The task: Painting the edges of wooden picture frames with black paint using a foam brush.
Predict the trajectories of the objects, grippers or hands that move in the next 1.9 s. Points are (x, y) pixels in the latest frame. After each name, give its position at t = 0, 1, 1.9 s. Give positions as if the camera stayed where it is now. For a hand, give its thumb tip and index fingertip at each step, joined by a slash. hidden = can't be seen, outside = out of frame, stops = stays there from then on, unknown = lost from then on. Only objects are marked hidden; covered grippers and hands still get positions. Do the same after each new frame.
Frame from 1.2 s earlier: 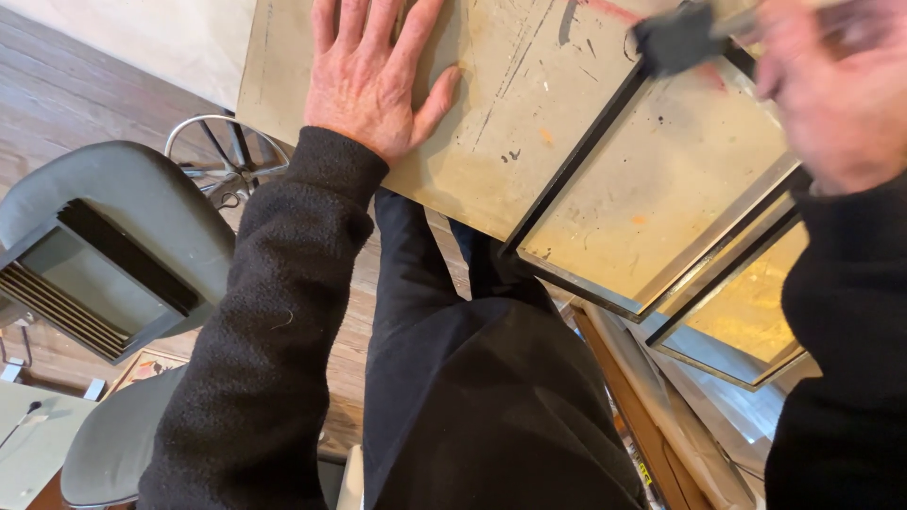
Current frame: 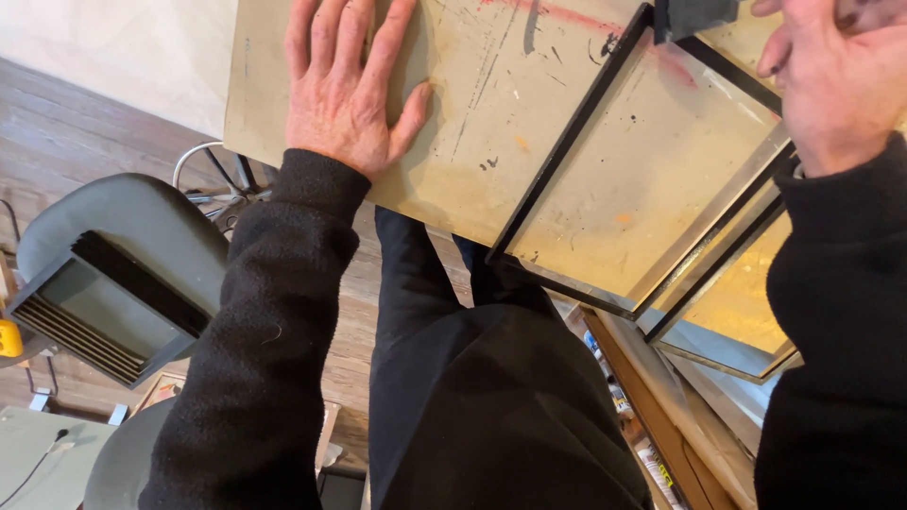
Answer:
black foam brush with wooden handle: (730, 6) (817, 68) hidden
left hand: (412, 93)/(398, 1) (421, 84)/outside (423, 76)/outside
right hand: outside/(770, 22) (844, 72)/(825, 71) (789, 46)/(772, 73)

